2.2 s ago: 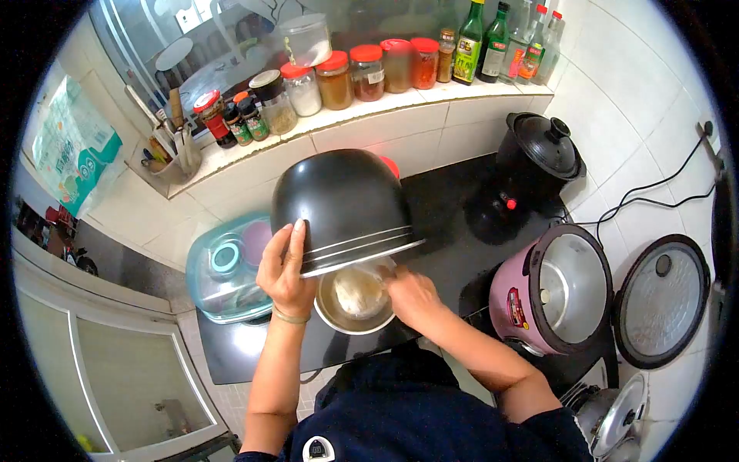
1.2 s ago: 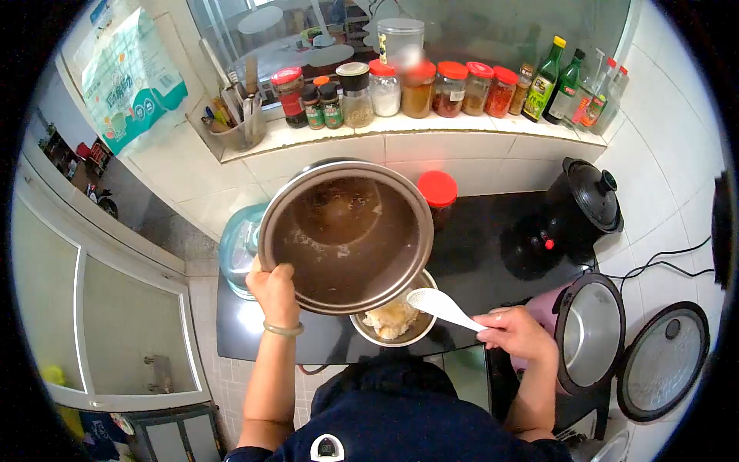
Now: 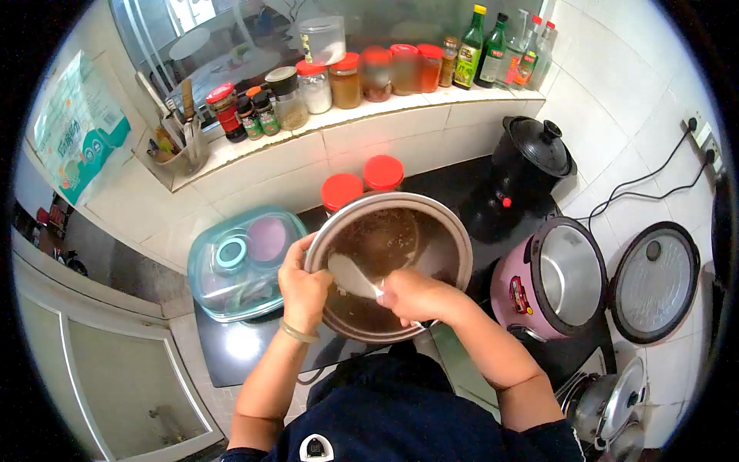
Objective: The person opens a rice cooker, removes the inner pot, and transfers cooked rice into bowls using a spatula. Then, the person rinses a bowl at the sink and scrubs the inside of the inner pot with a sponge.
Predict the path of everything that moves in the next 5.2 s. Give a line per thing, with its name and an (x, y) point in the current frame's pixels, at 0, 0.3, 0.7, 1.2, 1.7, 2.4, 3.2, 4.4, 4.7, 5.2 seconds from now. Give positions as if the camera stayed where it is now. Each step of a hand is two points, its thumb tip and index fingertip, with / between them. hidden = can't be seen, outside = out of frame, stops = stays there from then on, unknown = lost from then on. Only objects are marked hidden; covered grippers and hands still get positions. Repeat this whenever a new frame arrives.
dark rice cooker inner pot: (388, 267) (393, 267) (396, 263) (402, 258) (410, 257) (410, 260) (413, 256) (325, 198) (309, 210) (413, 302)
white rice paddle: (360, 282) (362, 263) (371, 272) (419, 241) (421, 243) (433, 241) (406, 280) (385, 287) (366, 276) (399, 323)
left hand: (327, 274)/(319, 238) (329, 277)/(323, 244) (330, 272)/(325, 235) (337, 264)/(335, 224) (345, 269)/(345, 227) (343, 267)/(336, 227) (341, 273)/(340, 228) (263, 246)/(258, 202) (245, 253)/(229, 221) (352, 305)/(353, 286)
right hand: (387, 296)/(392, 300) (395, 288)/(392, 287) (410, 286)/(405, 286) (440, 270)/(439, 271) (432, 271)/(433, 271) (448, 282)/(448, 280) (441, 287)/(435, 285) (418, 302)/(406, 286) (391, 285)/(385, 274) (435, 373)/(463, 340)

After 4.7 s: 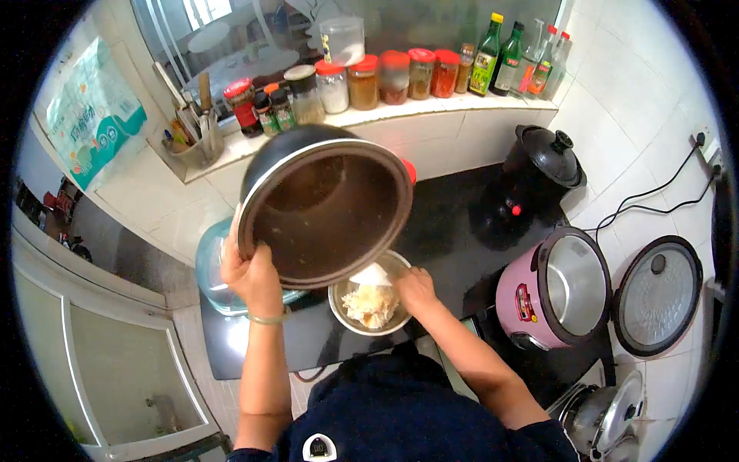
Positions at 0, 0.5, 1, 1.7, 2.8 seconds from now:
dark rice cooker inner pot: (324, 208) (422, 304) outside outside hidden
white rice paddle: (375, 276) (406, 324) (450, 389) hidden hidden
left hand: (259, 247)/(245, 214) (361, 303)/(364, 285) (440, 449)/(443, 441) outside unknown
right hand: (400, 287)/(394, 276) (439, 374)/(468, 343) outside unknown

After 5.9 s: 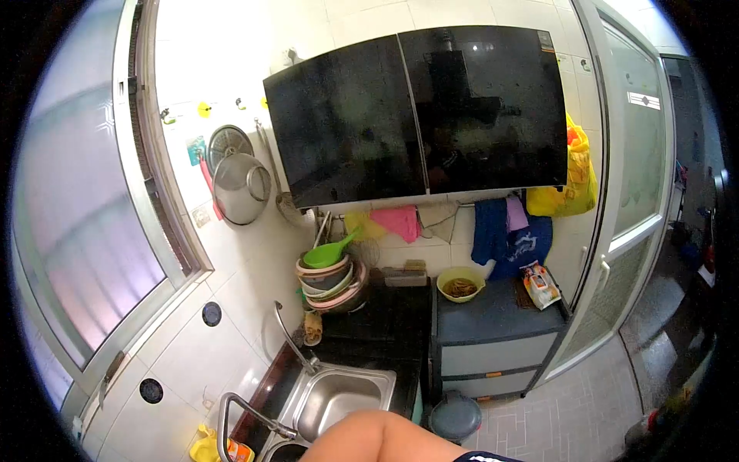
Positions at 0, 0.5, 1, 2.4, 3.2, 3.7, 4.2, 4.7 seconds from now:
tan loofah sponge: (313, 328) (313, 328) (313, 328) (311, 323) (321, 429) (296, 461) outside outside

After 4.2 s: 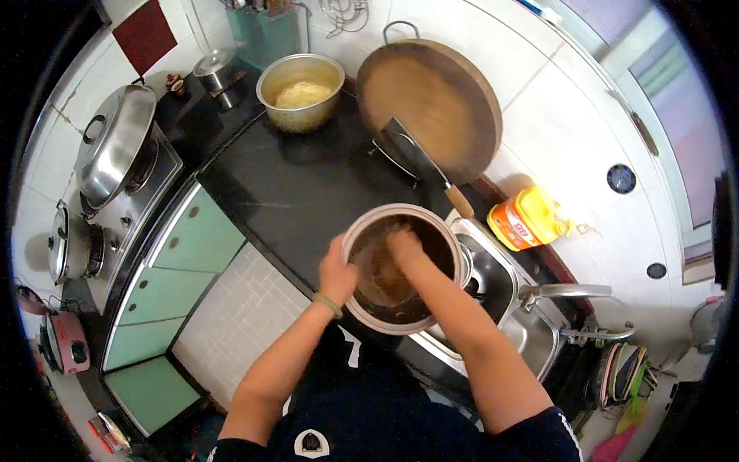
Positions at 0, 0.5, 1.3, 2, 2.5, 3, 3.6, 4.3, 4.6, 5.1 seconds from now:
tan loofah sponge: (398, 239) (392, 246) (407, 265) (403, 251) (411, 256) (416, 256) (415, 255) (420, 257) (421, 259) (393, 260)
left hand: (350, 262)/(344, 234) (344, 257)/(346, 234) (347, 257)/(346, 234) (299, 424)/(299, 425) outside/(332, 456) outside/(326, 457) outside/(320, 461) (307, 423)/(305, 421) (334, 401)/(330, 394) (353, 262)/(339, 233)
right hand: (389, 247)/(394, 234) (386, 263)/(384, 260) (387, 278)/(383, 263) (390, 278)/(382, 267) (388, 277)/(382, 267) (388, 275)/(381, 267) (384, 273)/(380, 266) (387, 280)/(383, 270) (390, 272)/(387, 266) (384, 280)/(382, 256)

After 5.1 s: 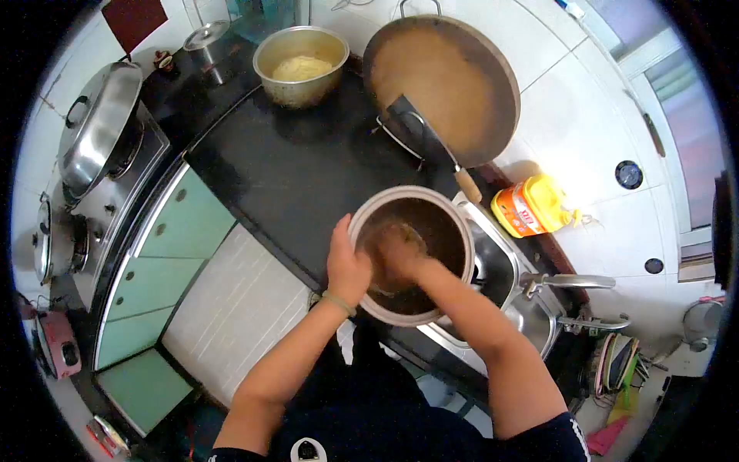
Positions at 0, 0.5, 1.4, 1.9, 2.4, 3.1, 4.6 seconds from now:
tan loofah sponge: (398, 245) (400, 281) (401, 271) (407, 270) (405, 249) (418, 254) (415, 265)
left hand: (362, 249)/(348, 217) (355, 236)/(358, 204) stops
right hand: (388, 266)/(385, 240) (389, 268)/(388, 251) (391, 267)/(383, 247) (381, 257)/(379, 240) (393, 259)/(385, 239) (404, 267)/(405, 252) (406, 263)/(398, 250)

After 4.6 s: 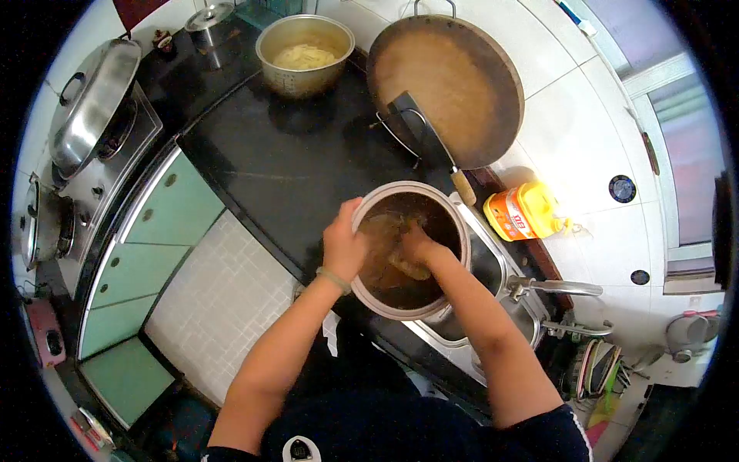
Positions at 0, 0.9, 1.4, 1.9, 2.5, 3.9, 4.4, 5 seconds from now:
tan loofah sponge: (408, 263) (394, 279) (392, 274) (392, 280) (389, 271) (415, 237) (413, 242) (401, 273)
right hand: (399, 261)/(391, 247) (394, 266)/(395, 247) (395, 255)/(395, 237) (398, 271)/(401, 251) (411, 259)/(409, 251) (398, 240)/(402, 233) (396, 246)/(400, 239) (380, 264)/(381, 247)

